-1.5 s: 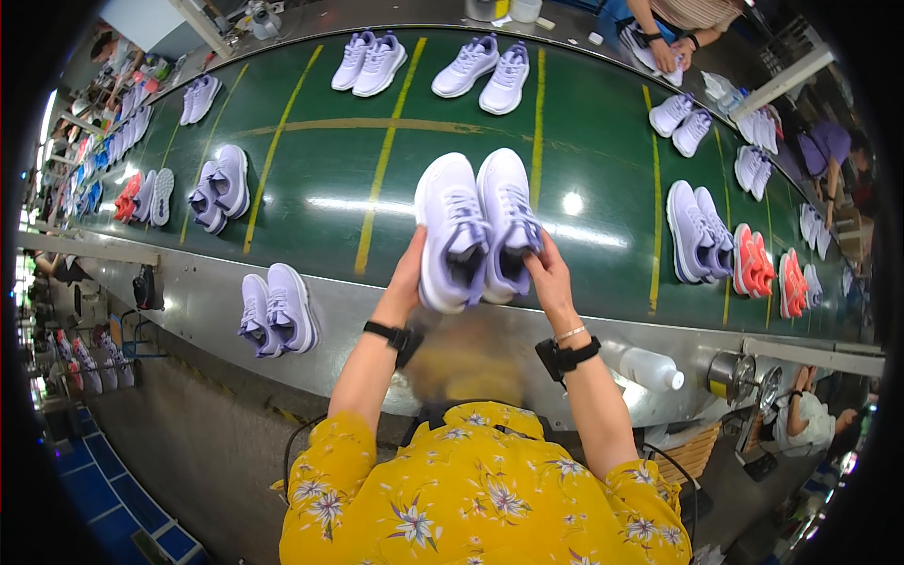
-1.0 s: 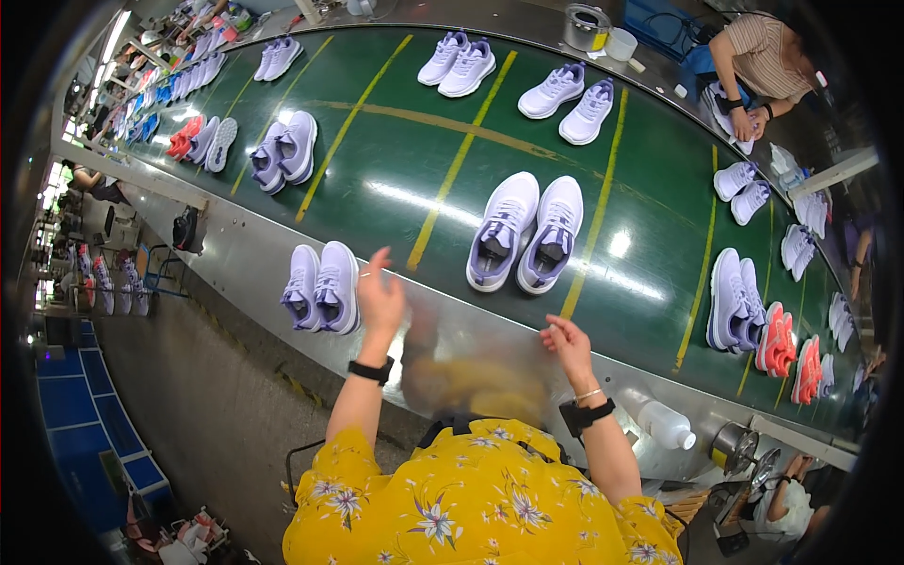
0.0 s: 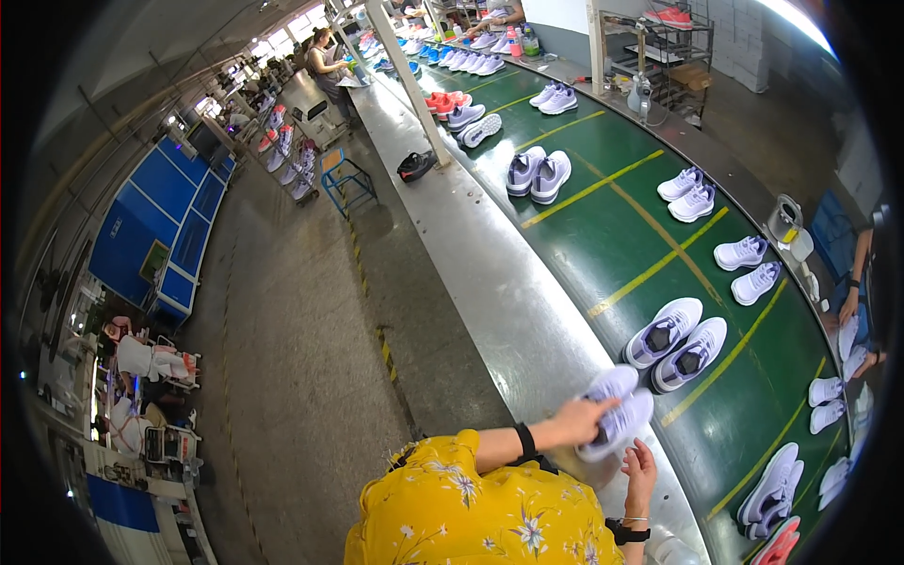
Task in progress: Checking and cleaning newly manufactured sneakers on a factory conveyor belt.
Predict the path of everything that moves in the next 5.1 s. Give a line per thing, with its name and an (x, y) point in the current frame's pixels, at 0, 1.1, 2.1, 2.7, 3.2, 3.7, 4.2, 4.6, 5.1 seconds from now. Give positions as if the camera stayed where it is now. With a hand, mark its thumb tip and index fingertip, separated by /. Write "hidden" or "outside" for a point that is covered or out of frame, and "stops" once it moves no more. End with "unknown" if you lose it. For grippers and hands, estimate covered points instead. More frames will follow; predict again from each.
lavender sneaker: (607, 391) (637, 440) (635, 455) (640, 456) (644, 461) (641, 465) (608, 438) (621, 431) (621, 431)
lavender sneaker: (620, 425) (665, 470) (671, 478) (672, 490) (675, 497) (674, 501) (674, 505) (683, 508) (691, 515)
left hand: (598, 425)/(615, 403) (615, 449)/(639, 418) (609, 468)/(630, 452) (619, 472)/(644, 438) (635, 481)/(656, 436) (636, 485)/(660, 441) (591, 453)/(614, 428) (646, 506)/(668, 521) (668, 512)/(672, 495)
right hand: (631, 454)/(635, 442) (668, 492)/(662, 476) (658, 507)/(650, 484) (657, 515)/(653, 493) (662, 518)/(661, 501) (664, 520)/(664, 504) (653, 527)/(664, 508) (665, 527)/(683, 502) (649, 553)/(665, 553)

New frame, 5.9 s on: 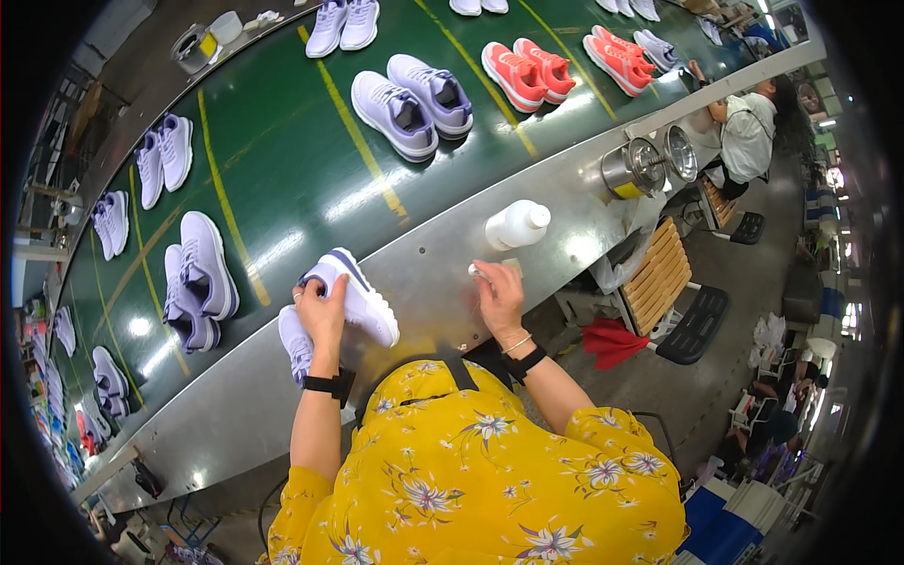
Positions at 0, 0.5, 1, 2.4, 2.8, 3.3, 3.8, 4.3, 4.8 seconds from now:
lavender sneaker: (353, 297) (357, 294) (358, 289) (368, 290) (371, 292) stops
small white cloth: (475, 270) (537, 209) (527, 211) (512, 202) (513, 203) (419, 299) (397, 290) (387, 295) (422, 315)
white plastic bottle: (517, 225) (517, 225) (509, 221) (501, 213) stops
left hand: (343, 277)/(325, 287) (344, 274)/(326, 284) (343, 269)/(326, 279) (351, 270)/(339, 285) (353, 275)/(341, 285) (356, 277)/(343, 289) (359, 276)/(348, 289) stops
right hand: (481, 279)/(478, 261) (547, 217)/(546, 203) (520, 219)/(540, 203) (509, 207)/(528, 191) (518, 206)/(526, 194) (425, 297)/(421, 290) (398, 292)/(399, 289) (391, 293)/(389, 289) (424, 312)/(422, 310)

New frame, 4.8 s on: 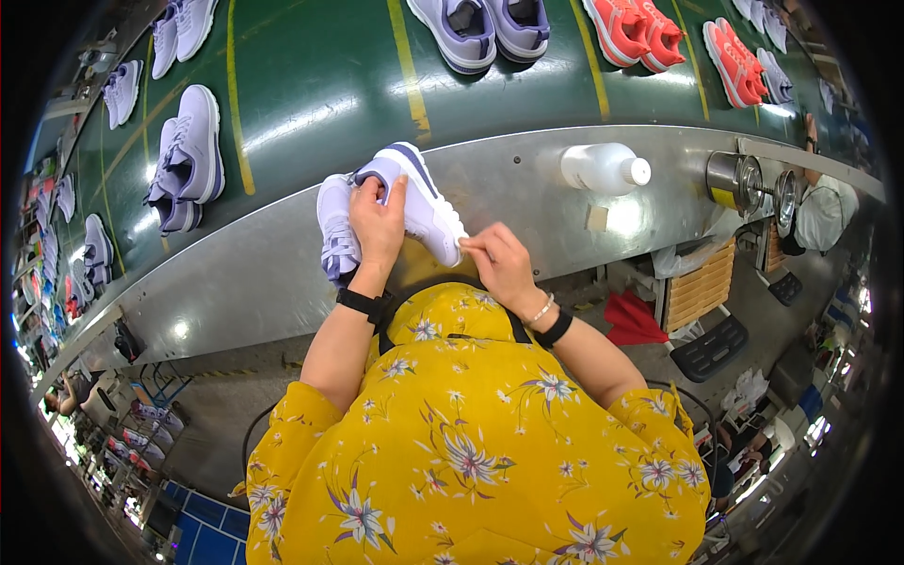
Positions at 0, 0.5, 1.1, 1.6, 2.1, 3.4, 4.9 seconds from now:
lavender sneaker: (417, 202) (420, 201) (421, 192) (409, 181) (381, 156) (478, 200) (449, 229)
small white cloth: (460, 243) (453, 227) (416, 172) (399, 149) (423, 157) (518, 176) (453, 207)
left hand: (403, 181)/(387, 191) (400, 176)/(387, 188) (406, 170)/(398, 187) (418, 172)/(411, 185) (424, 175)/(417, 187) (462, 253)/(467, 237) (497, 275)/(483, 272)
right hand: (468, 247)/(467, 245) (463, 233)/(462, 230) (427, 177)/(425, 173) (412, 148)/(409, 145) (430, 157)/(427, 154) (524, 170)/(512, 167) (462, 208)/(456, 202)

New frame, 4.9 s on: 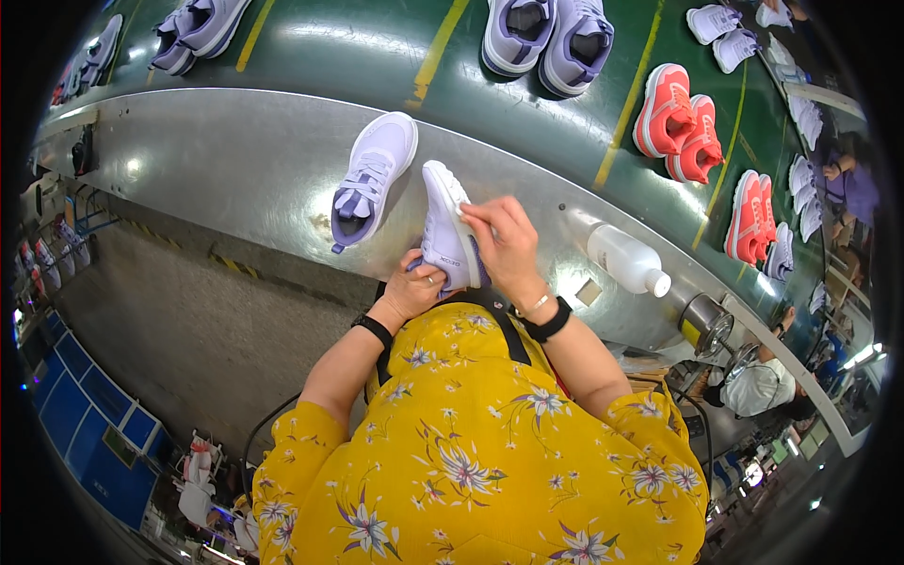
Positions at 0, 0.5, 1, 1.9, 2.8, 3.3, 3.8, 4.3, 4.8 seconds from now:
lavender sneaker: (373, 179) (373, 179) (373, 179) (396, 167) (463, 255) (475, 259) (497, 260) (474, 266) (456, 243)
lavender sneaker: (446, 229) (448, 228) (452, 230) (596, 258) stops
small white cloth: (462, 209) (450, 195) (435, 178) (683, 286) (678, 291) (685, 286) hidden hidden hidden
white plastic bottle: (627, 260) (627, 260) (627, 260) (627, 260) (627, 260) (649, 274) (693, 242) (668, 209) (660, 275)
left hand: (455, 289)/(444, 280) (456, 288)/(445, 282) (458, 289)/(449, 281) (405, 198)/(389, 126) (471, 264)/(434, 180) (487, 267)/(449, 186) (502, 257)/(471, 189) (482, 258)/(443, 196) (465, 241)/(429, 185)
right hand: (469, 216)/(469, 207) (458, 205)/(457, 196) (447, 187)/(446, 180) (679, 292)/(691, 285) (672, 297)/(682, 293) (662, 282)/(691, 283) (680, 282)/(674, 264) (681, 241)/(672, 226) (670, 280)/(690, 280)

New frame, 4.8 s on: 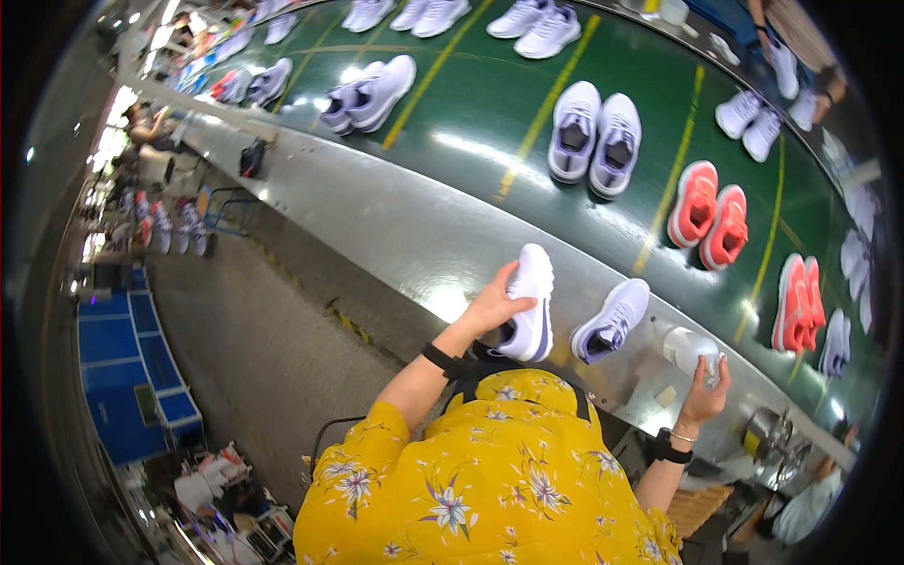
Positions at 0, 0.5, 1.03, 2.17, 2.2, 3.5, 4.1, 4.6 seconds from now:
lavender sneaker: (525, 304) (517, 278) (520, 282) (539, 292) (541, 288) (554, 296) (560, 300) (534, 308)
small white cloth: hidden (724, 366) (541, 270) (559, 269) (561, 275) (572, 257) (581, 261) (582, 316)
white plastic bottle: (692, 353) (713, 374) stops
left hand: (532, 302)/(516, 264) (519, 286)/(510, 243) (525, 303)/(519, 252) (540, 310)/(533, 256) (540, 309)/(533, 255) (556, 320)/(548, 268) (553, 315)/(557, 267) (532, 331)/(554, 321)
right hand: (704, 361)/(723, 359) (722, 376)/(728, 366) (542, 280)/(544, 269) (561, 278)/(562, 270) (561, 285)/(562, 277) (579, 272)/(578, 265) (588, 267)/(588, 262) (588, 322)/(589, 315)

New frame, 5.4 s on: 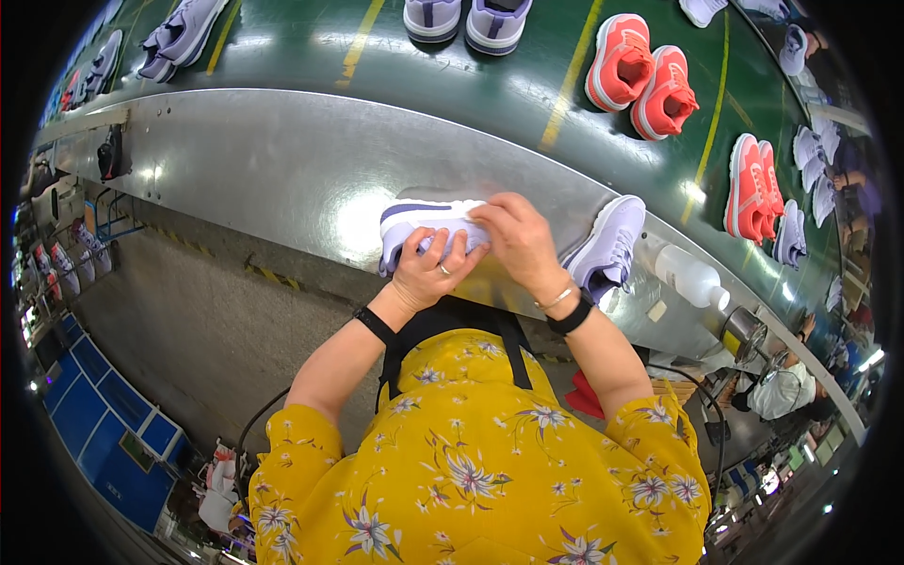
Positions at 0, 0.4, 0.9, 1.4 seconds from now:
lavender sneaker: (434, 232) (432, 230) (446, 227) (456, 229)
small white cloth: (470, 210) (471, 209) (508, 215) (508, 278)
right hand: (486, 223)/(480, 216) (485, 221)/(482, 212) (513, 223)/(512, 216) (515, 285)/(513, 278)

